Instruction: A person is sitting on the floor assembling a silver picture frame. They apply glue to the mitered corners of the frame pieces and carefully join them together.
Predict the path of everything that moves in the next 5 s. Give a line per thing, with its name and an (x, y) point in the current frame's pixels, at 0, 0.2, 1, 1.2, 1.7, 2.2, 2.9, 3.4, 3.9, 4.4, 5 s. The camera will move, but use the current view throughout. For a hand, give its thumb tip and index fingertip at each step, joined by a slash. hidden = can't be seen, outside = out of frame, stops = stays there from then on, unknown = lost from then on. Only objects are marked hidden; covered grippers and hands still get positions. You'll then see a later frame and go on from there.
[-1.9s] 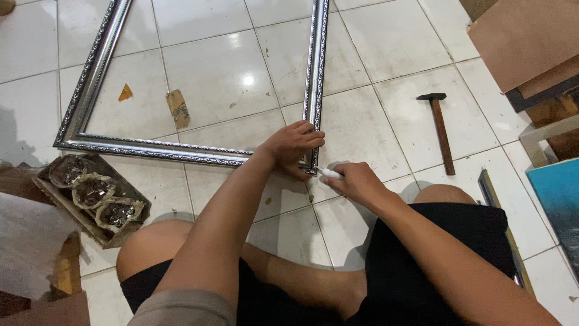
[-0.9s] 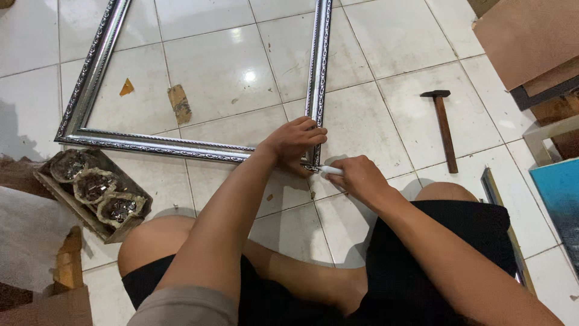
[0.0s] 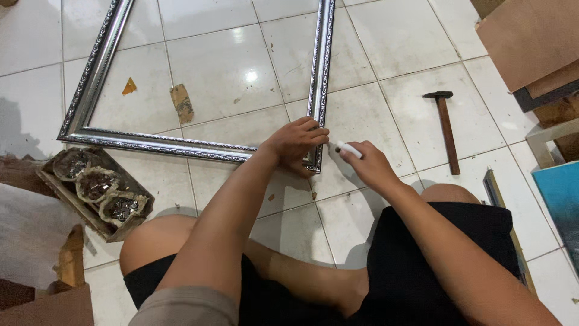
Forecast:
small white glue bottle: (351, 150) (342, 155) (360, 134) (357, 133) stops
L-shaped silver frame section: (72, 133) (72, 133) (72, 133) (72, 133) (74, 128) (82, 127) (86, 141) (83, 151) (83, 153) stops
long silver frame piece: (321, 72) (321, 73) (322, 65) (322, 64) (322, 61) (321, 45) (316, 37) (310, 37) stops
left hand: (311, 176)/(324, 144) (312, 176)/(324, 144) (310, 175)/(324, 144) (311, 174)/(324, 143) (310, 173)/(321, 142) (317, 161)/(328, 130) (323, 159)/(333, 124) (326, 163)/(333, 121) (323, 162)/(331, 127) (322, 160)/(329, 127) (325, 157)/(331, 126)
right hand: (341, 151)/(341, 146) (338, 160)/(338, 149) (353, 138)/(361, 128) (359, 146)/(382, 138) (317, 112)/(329, 115) (321, 84)/(333, 87) (316, 89)/(326, 95) (316, 93)/(325, 97) (312, 90)/(323, 95) (349, 77)/(352, 78) (351, 132)/(354, 127)

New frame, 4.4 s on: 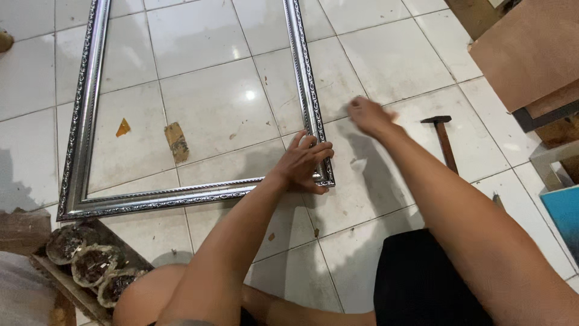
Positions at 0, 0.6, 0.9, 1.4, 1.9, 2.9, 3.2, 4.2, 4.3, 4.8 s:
small white glue bottle: (358, 165) (359, 161) (344, 168) (362, 142) (376, 149) (367, 161) (369, 162) (367, 159) (373, 160) (376, 158)
L-shaped silver frame section: (72, 209) (74, 210) (74, 212) (80, 208) (106, 220) (100, 220) stops
long silver frame piece: (304, 70) (304, 70) (303, 71) (303, 61) (309, 53) (309, 53) (308, 54) (308, 62) stops
left hand: (323, 193)/(329, 159) (326, 190)/(330, 158) (325, 190)/(332, 159) (329, 186)/(336, 151) (347, 175)/(349, 137) (339, 166)/(352, 130) (321, 145)/(336, 116) (324, 152)/(333, 124) stops
right hand: (345, 108)/(349, 109) (352, 165)/(355, 159) (345, 175)/(343, 162) (352, 149)/(360, 143) (370, 156)/(376, 146) (364, 167)/(368, 159) (365, 169)/(369, 160) (365, 165)/(367, 155) (366, 163)/(371, 156) (370, 163)/(374, 155)

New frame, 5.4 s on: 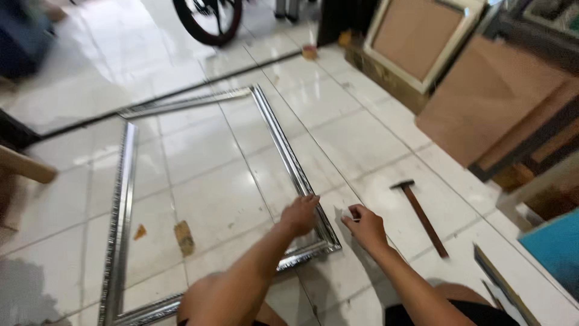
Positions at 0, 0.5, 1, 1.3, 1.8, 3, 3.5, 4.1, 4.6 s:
small white glue bottle: (347, 215) (334, 157) (349, 195) (351, 223) (344, 231) (339, 235) (338, 235) (339, 235) (358, 212)
left hand: (316, 215)/(320, 197) (289, 172)/(278, 150) (310, 226)/(307, 199) (310, 235)/(323, 202) (317, 232)/(325, 209) stops
right hand: (343, 216)/(348, 210) (328, 163)/(334, 153) (343, 199)/(351, 191) (346, 229)/(351, 222) (344, 236)/(341, 227) (342, 239)/(338, 233) (343, 238)/(339, 232) (344, 239)/(340, 233) (355, 217)/(362, 207)

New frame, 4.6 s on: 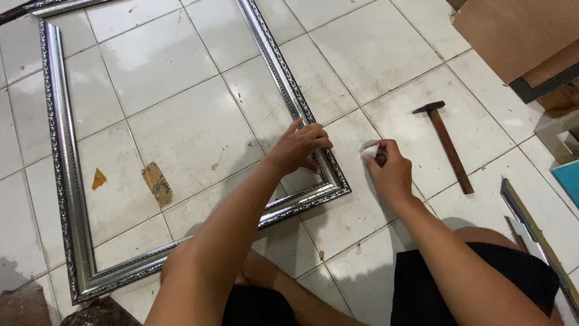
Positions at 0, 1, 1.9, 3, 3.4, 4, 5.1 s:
small white glue bottle: (370, 152) hidden hidden (395, 133) stops
L-shaped silver frame section: (84, 289) (84, 289) (81, 290) (76, 274) (88, 274) (82, 264) (14, 151)
long silver frame piece: (284, 78) (279, 75) (274, 65) (275, 62) (275, 62) (269, 67) (282, 141)
left hand: (317, 172)/(327, 147) (295, 142)/(281, 111) (323, 216)/(314, 150) (276, 162)/(278, 189) (227, 207)/(222, 218) (217, 200)/(180, 239) (121, 207)/(70, 209)
right hand: (365, 158)/(374, 145) (383, 120)/(385, 130) (324, 150)/(330, 156) (387, 136)/(401, 127) (385, 138)/(400, 127) (324, 169)/(322, 166) (310, 168)/(309, 158)

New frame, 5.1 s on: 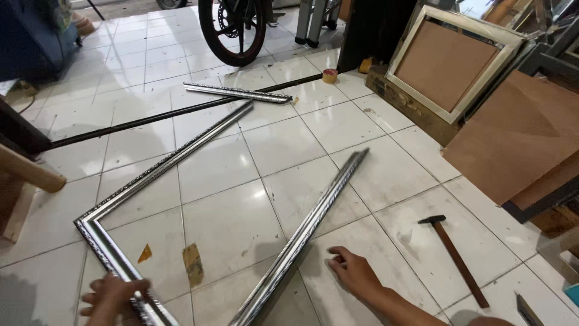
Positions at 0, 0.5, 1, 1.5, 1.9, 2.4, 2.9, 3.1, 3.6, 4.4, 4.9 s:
L-shaped silver frame section: (86, 222) (104, 205) (104, 205) (104, 205) (104, 205) (104, 205) (149, 139) (158, 131) (150, 133) stops
long silver frame piece: (302, 237) (302, 237) (302, 237) (302, 237) (302, 237) (306, 262) (255, 250) (231, 255) (211, 272) (212, 277) (207, 278)
short silver frame piece: (239, 93) (239, 93) (239, 93) (250, 92) (310, 111) (322, 146) (350, 147) (349, 161) (348, 194) (348, 197) (344, 197)
left hand: (153, 282)/(110, 279) (254, 185)/(240, 173) (257, 139)/(253, 136) (260, 139)/(247, 134) (267, 155)/(262, 154) (302, 281)/(302, 255) (266, 252)/(281, 233) (262, 260)/(257, 243) (248, 278)/(238, 256) (359, 299)/(330, 268) (351, 296)/(332, 269)
right hand: (329, 261)/(328, 252) (300, 173)/(302, 169) (283, 126)/(288, 112) (289, 115)/(294, 107) (352, 152)/(357, 144) (368, 189)/(372, 184) (367, 202)/(381, 193) (348, 221)/(356, 209) (354, 265)/(361, 250) (344, 258)/(352, 235) (343, 257)/(351, 235)

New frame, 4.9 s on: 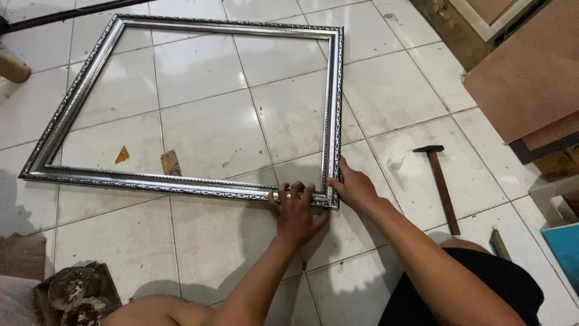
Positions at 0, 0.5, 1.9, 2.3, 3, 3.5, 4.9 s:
L-shaped silver frame section: (119, 20) (119, 20) (119, 20) (112, 16) (118, 55) (120, 64) (85, 136)
long silver frame piece: (181, 187) (183, 184) (204, 188) (220, 164) (276, 154) (272, 159) (318, 96)
short silver frame piece: (334, 113) (329, 109) (367, 100) stops
left hand: (327, 217)/(313, 191) (322, 212)/(311, 192) (87, 183)/(86, 184) (34, 155)/(37, 161) (177, 213)/(175, 217) (197, 223)/(204, 188) (296, 225)/(266, 194)
right hand: (326, 180)/(339, 159) (329, 177)/(339, 161) (231, 199)/(221, 181) (243, 174)/(230, 155) (319, 123)/(312, 105) (254, 195)/(253, 183) (286, 186)/(288, 181)

